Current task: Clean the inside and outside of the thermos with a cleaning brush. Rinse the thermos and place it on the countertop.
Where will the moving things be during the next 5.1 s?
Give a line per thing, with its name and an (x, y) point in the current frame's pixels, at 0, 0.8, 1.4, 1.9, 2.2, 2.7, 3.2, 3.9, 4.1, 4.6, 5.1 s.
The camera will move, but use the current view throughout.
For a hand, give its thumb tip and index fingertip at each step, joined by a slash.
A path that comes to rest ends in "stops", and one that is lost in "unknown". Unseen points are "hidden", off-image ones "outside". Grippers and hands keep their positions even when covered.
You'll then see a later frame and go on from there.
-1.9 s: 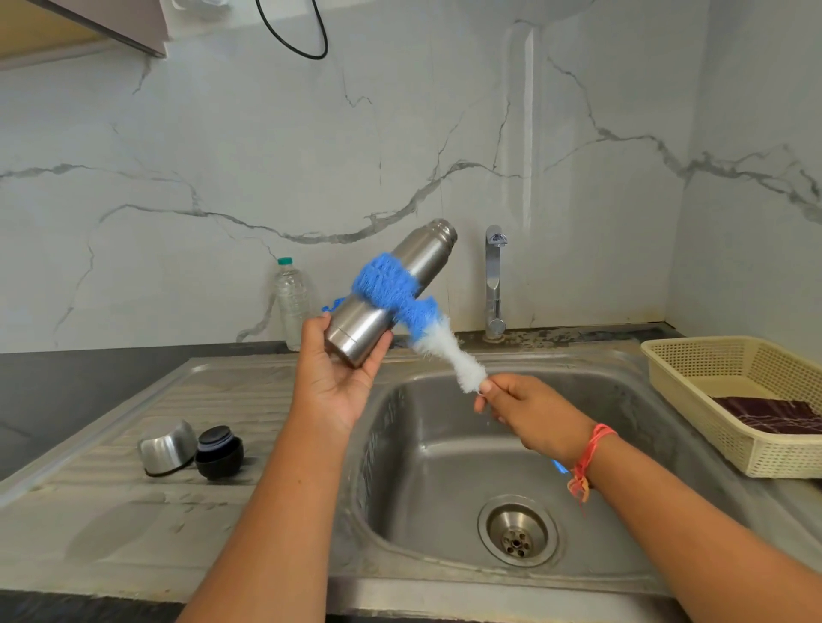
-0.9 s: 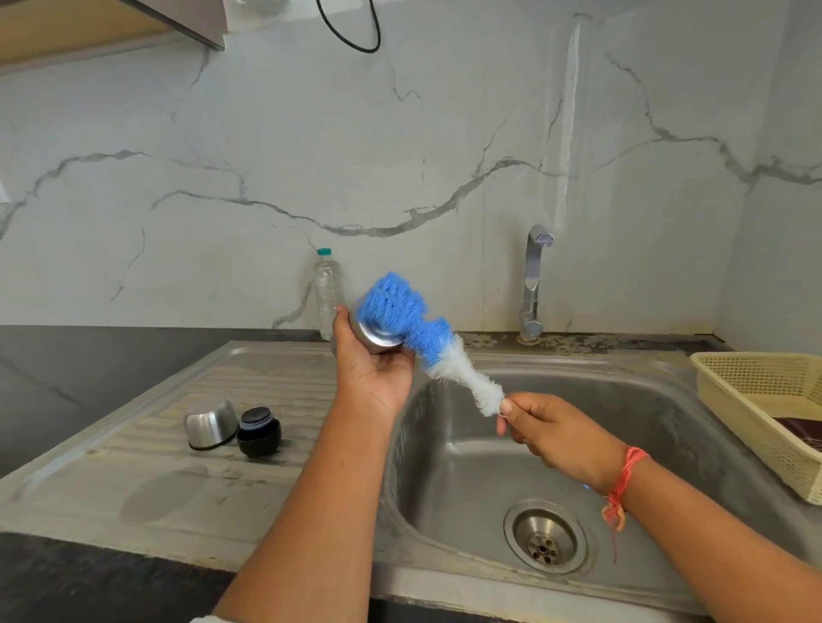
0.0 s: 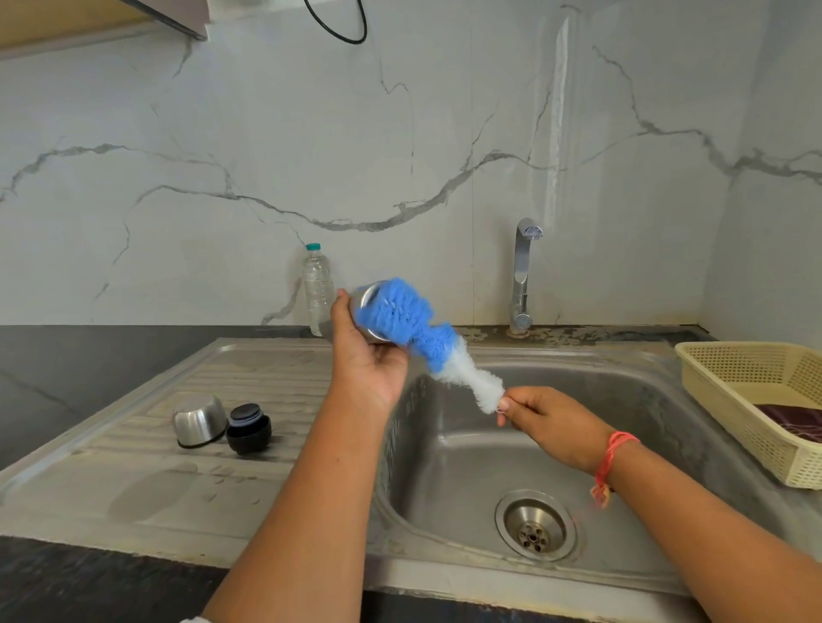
stainless steel thermos: (361, 312) (344, 322) (360, 318) (355, 309) (364, 307) (372, 313) (369, 305) (337, 300) (344, 304) (348, 306) (362, 310)
blue and white bottle brush: (480, 384) (487, 377) (477, 377) (489, 395) (492, 391) (482, 389) (529, 372) (437, 240) (408, 226) (380, 223) (384, 239)
left hand: (353, 284)/(387, 289) (331, 289)/(364, 299) (367, 284)/(389, 293) (344, 279)/(379, 289) (346, 279)/(384, 284) (370, 279)/(410, 285) (399, 299)/(389, 312) (380, 319)/(332, 314) (385, 322)/(335, 317) (390, 320)/(339, 314) (400, 325)/(348, 313)
right hand: (498, 397)/(502, 425) (505, 397)/(493, 406) (491, 412)/(476, 407) (503, 426)/(492, 432) (505, 422)/(495, 430) (496, 423)/(482, 432) (542, 398)/(532, 415) (468, 232)/(461, 239) (431, 205)/(431, 214) (384, 206)/(383, 213) (386, 245)/(371, 230)

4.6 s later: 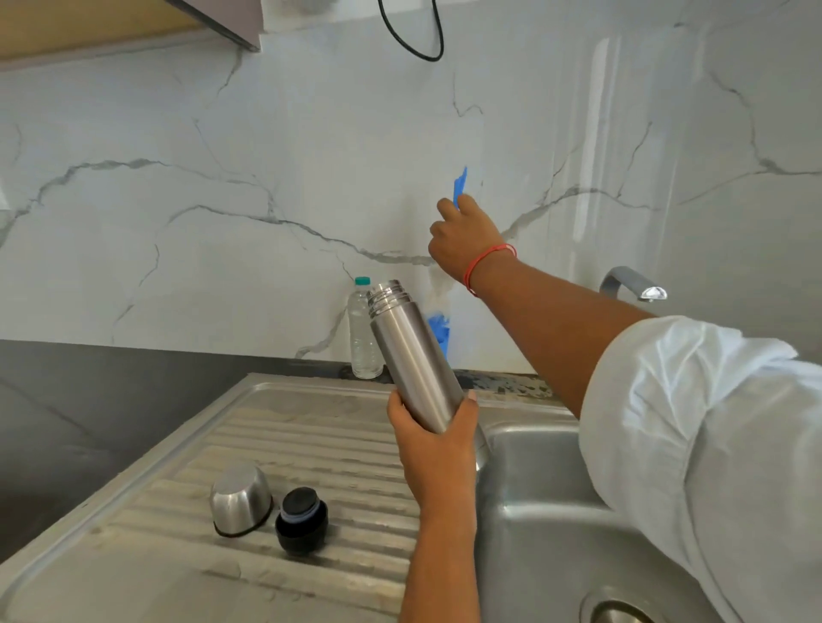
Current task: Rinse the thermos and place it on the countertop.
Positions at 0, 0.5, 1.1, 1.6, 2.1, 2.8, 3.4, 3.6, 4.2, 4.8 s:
stainless steel thermos: (423, 370) (439, 376) (547, 417) (587, 448) (641, 472) (664, 396) (653, 402) (632, 403) (653, 463) (695, 464)
chrome tap lever: hidden hidden (614, 367) (595, 367) (608, 371) stops
left hand: (476, 393)/(409, 377) (486, 398)/(422, 378) (580, 409)/(548, 420) (601, 437)/(591, 450) (669, 473)/(639, 462) (592, 452)/(569, 436) (578, 441)/(574, 434) (573, 439)/(578, 441) (606, 454)/(594, 443) (613, 475)/(567, 410)
right hand: (456, 244)/(452, 252) (448, 285)/(430, 266) (632, 377)/(632, 360) (608, 399)/(592, 369) (623, 424)/(610, 448) (669, 368)/(666, 382) (664, 376)/(659, 396) (625, 383)/(662, 387) (615, 448)/(635, 405) (660, 462)/(677, 397)

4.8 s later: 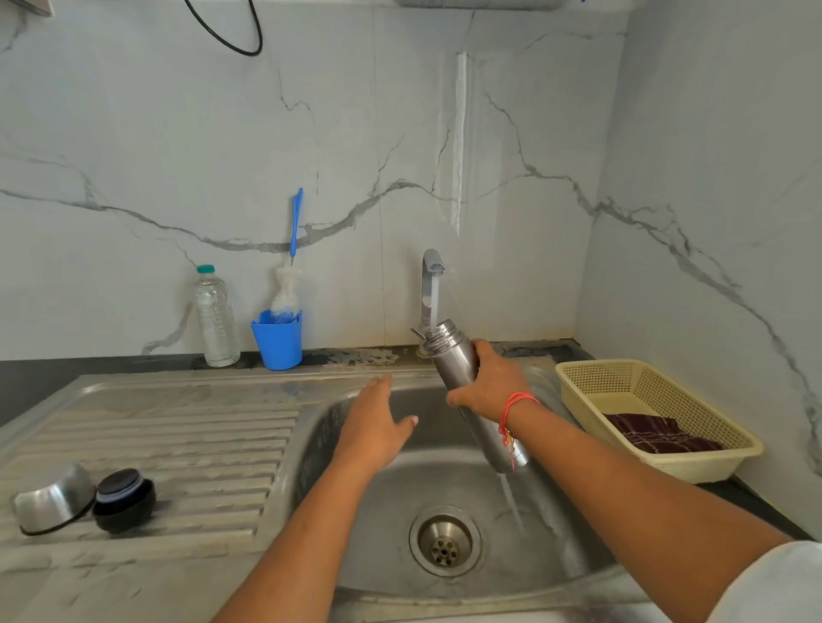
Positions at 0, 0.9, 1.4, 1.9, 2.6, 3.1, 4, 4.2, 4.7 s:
stainless steel thermos: (473, 396) (435, 393) (419, 394) (433, 382) (416, 397) (440, 381) (459, 391) (458, 394) (444, 398)
left hand: (414, 413)/(386, 368) (419, 419)/(379, 370) (397, 384)/(359, 355) (441, 351)/(406, 319) (402, 316)/(409, 336) (405, 338)/(405, 325) (439, 348)/(444, 334) (405, 353)/(410, 340) (414, 409)/(406, 354)
right hand: (448, 397)/(465, 348) (416, 396)/(441, 350) (419, 372)/(435, 386) (437, 389)/(431, 403) (398, 358)/(418, 364) (423, 370)/(452, 352) (437, 378)/(462, 345) (433, 378)/(462, 344) (413, 373)/(447, 334)

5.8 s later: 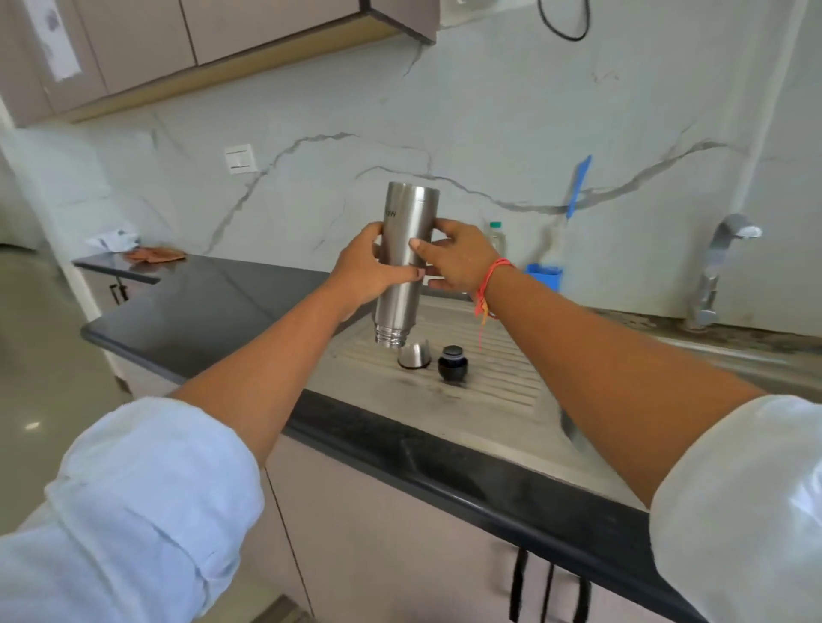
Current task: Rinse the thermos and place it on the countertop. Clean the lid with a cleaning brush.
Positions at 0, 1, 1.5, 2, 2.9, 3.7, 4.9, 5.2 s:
stainless steel thermos: (403, 263) (353, 314) stops
blue and white bottle brush: (564, 224) (564, 224) (564, 224) (564, 224) (564, 224) (564, 224) (581, 186) (594, 155)
black thermos stopper lid: (452, 364) (452, 364) (452, 364) (452, 364) (490, 330) (543, 313) (543, 306) (540, 306)
left hand: (423, 274)/(397, 229) (372, 320)/(347, 292) (374, 326)/(340, 295) (425, 329)/(423, 331) (500, 339)/(492, 334) (545, 306)/(539, 312) (539, 298)/(543, 303) (535, 298)/(540, 303)
right hand: (409, 246)/(421, 228) (356, 304)/(366, 280) (362, 310)/(377, 290) (456, 343)/(462, 333) (500, 336)/(504, 328) (592, 258)/(578, 239) (605, 170)/(596, 176) (617, 135)/(612, 150)

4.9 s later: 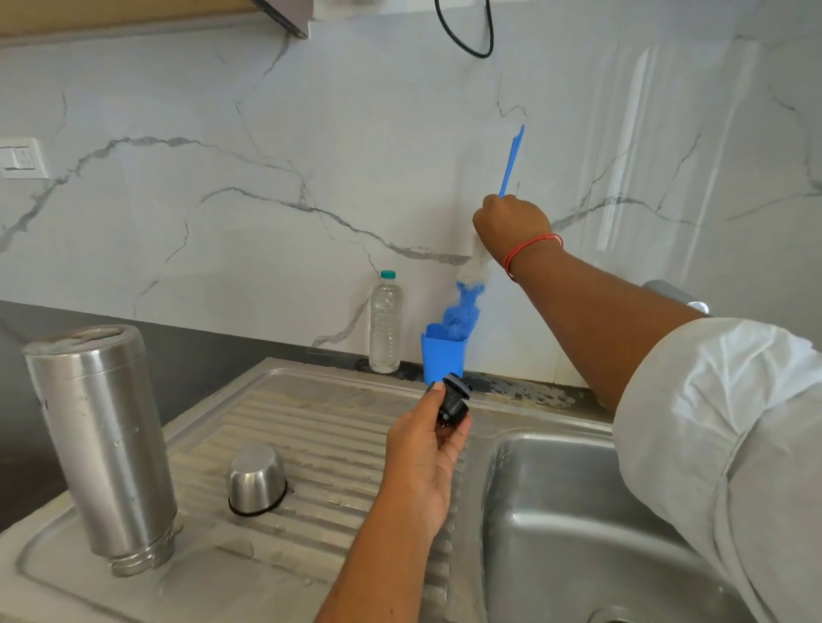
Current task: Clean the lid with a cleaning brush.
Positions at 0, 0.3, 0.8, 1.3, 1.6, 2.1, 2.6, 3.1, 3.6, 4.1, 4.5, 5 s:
blue and white bottle brush: (489, 235) (505, 199) (604, 256) (777, 507) (735, 516) (740, 520) (700, 524) (724, 538) (727, 534) (742, 526) (742, 539) (743, 551)
black thermos stopper lid: (451, 399) (447, 400) (462, 406) (518, 418) (559, 441) (533, 412) (552, 425) (548, 411) (563, 414) (547, 395) (560, 409) (581, 425)
left hand: (446, 392)/(452, 395) (441, 392)/(448, 395) (452, 396)/(459, 399) (508, 405)/(505, 409) (559, 423)/(556, 427) (517, 395)/(515, 402) (544, 403)/(544, 404) (541, 397)/(541, 399) (559, 403)/(557, 405) (538, 397)/(537, 394) (542, 401)/(546, 404) (568, 412)/(566, 407)
right hand: (516, 218)/(505, 224) (532, 177)/(526, 195) (632, 240)/(627, 252) (790, 510)/(791, 542) (744, 537)/(736, 565) (745, 538)/(716, 518) (720, 548)/(683, 535) (736, 552)/(714, 576) (734, 551)/(713, 576) (749, 538)/(731, 572) (742, 547)/(728, 589) (744, 557)/(726, 597)

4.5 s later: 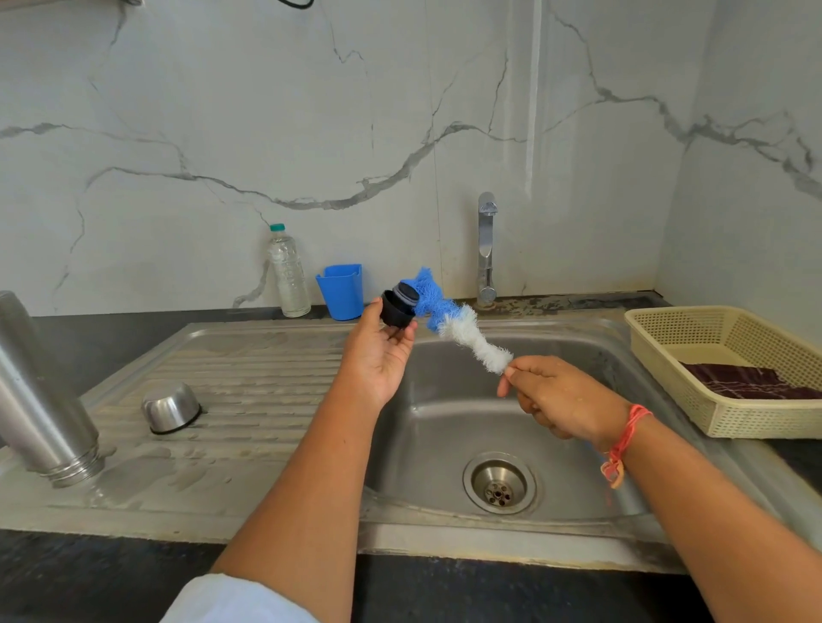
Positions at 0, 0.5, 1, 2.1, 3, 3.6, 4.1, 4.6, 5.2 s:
black thermos stopper lid: (399, 304) (414, 313) (405, 305) (380, 311) (392, 307) (384, 315) (382, 306) (422, 312) (405, 313)
left hand: (383, 301)/(392, 304) (402, 304)/(405, 303) (402, 306)/(398, 295) (397, 320)/(381, 298) (404, 319)/(387, 291) (375, 305)/(386, 305) (377, 305)/(378, 304) (425, 323)/(415, 299) (393, 305)/(400, 309)

